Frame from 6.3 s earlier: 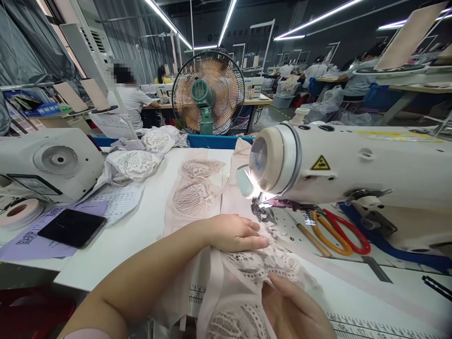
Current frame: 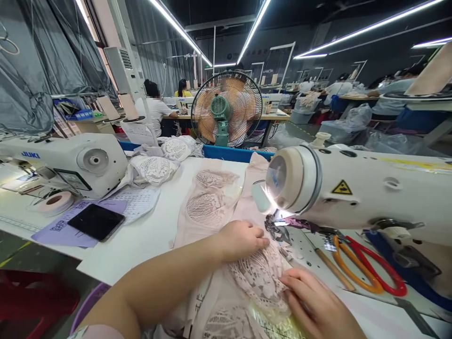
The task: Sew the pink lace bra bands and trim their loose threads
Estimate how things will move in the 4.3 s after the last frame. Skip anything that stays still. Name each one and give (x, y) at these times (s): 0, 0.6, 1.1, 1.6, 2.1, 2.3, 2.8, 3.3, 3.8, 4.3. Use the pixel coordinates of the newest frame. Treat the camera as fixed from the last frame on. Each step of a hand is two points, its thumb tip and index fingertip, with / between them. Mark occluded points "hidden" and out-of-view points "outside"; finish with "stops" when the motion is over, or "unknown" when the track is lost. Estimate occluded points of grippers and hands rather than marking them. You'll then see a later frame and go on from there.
pink lace bra: (247, 287) (253, 283) (252, 283) (249, 280) (247, 277) (248, 276) (246, 299) (250, 296) (230, 280) (233, 288)
left hand: (259, 245)/(265, 244) (258, 243)/(264, 243) (257, 237)/(262, 235) (269, 249)/(260, 240) (273, 264)/(259, 235) (259, 254)/(267, 237) (257, 291)/(253, 267) (263, 298)/(269, 274) (240, 279)/(239, 274) (263, 276)/(267, 265)
right hand: (288, 288)/(280, 281) (289, 285)/(279, 278) (286, 283)/(277, 272) (285, 281)/(275, 266) (287, 281)/(275, 266) (285, 278)/(275, 263) (290, 274)/(284, 277) (290, 271)/(282, 264) (290, 271)/(279, 273) (294, 270)/(280, 255)

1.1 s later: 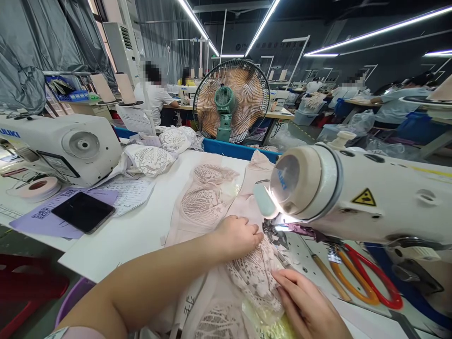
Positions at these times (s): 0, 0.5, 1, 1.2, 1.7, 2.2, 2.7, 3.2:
pink lace bra: (244, 287) (240, 283) (238, 280) (240, 279) (236, 304) (241, 301) (221, 284) (224, 291)
left hand: (252, 240)/(257, 238) (264, 253)/(255, 242) (267, 269)/(254, 237) (254, 257)/(263, 240) (249, 296)/(246, 270) (255, 305)/(262, 280) (232, 284)/(231, 278) (256, 281)/(260, 269)
right hand: (281, 291)/(271, 278) (279, 288)/(269, 271) (281, 288)/(270, 271) (279, 284)/(270, 268) (285, 281)/(278, 283) (285, 278)/(276, 269) (285, 279)/(272, 279) (289, 277)/(276, 259)

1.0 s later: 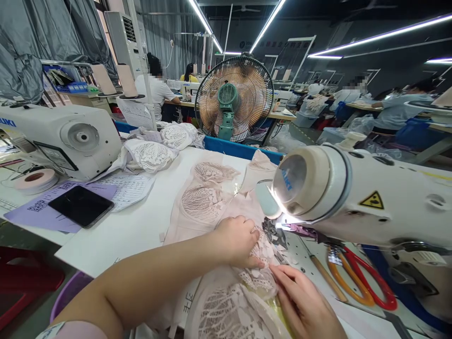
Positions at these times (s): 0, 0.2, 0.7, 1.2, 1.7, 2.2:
pink lace bra: (237, 278) (238, 277) (234, 301) (239, 299) (220, 282) (222, 289)
left hand: (266, 268)/(253, 236) (253, 256)/(262, 239) (247, 294)/(245, 269) (253, 303)/(261, 279) (231, 281)/(230, 276) (255, 280)/(259, 268)
right hand: (279, 287)/(268, 270) (277, 283)/(268, 267) (284, 281)/(276, 282) (284, 277)/(274, 268) (284, 278)/(271, 278) (288, 276)/(274, 259)

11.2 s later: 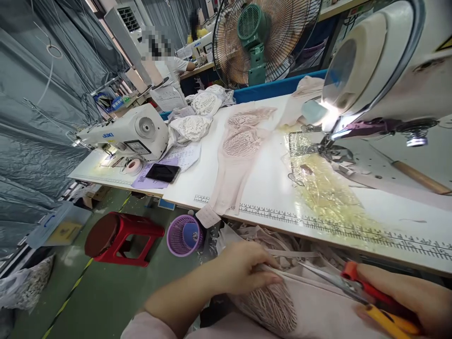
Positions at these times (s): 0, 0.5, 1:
pink lace bra: (300, 303) (305, 295) (362, 325)
left hand: (283, 282)/(279, 275) (255, 265)/(253, 268) (325, 287)/(323, 285)

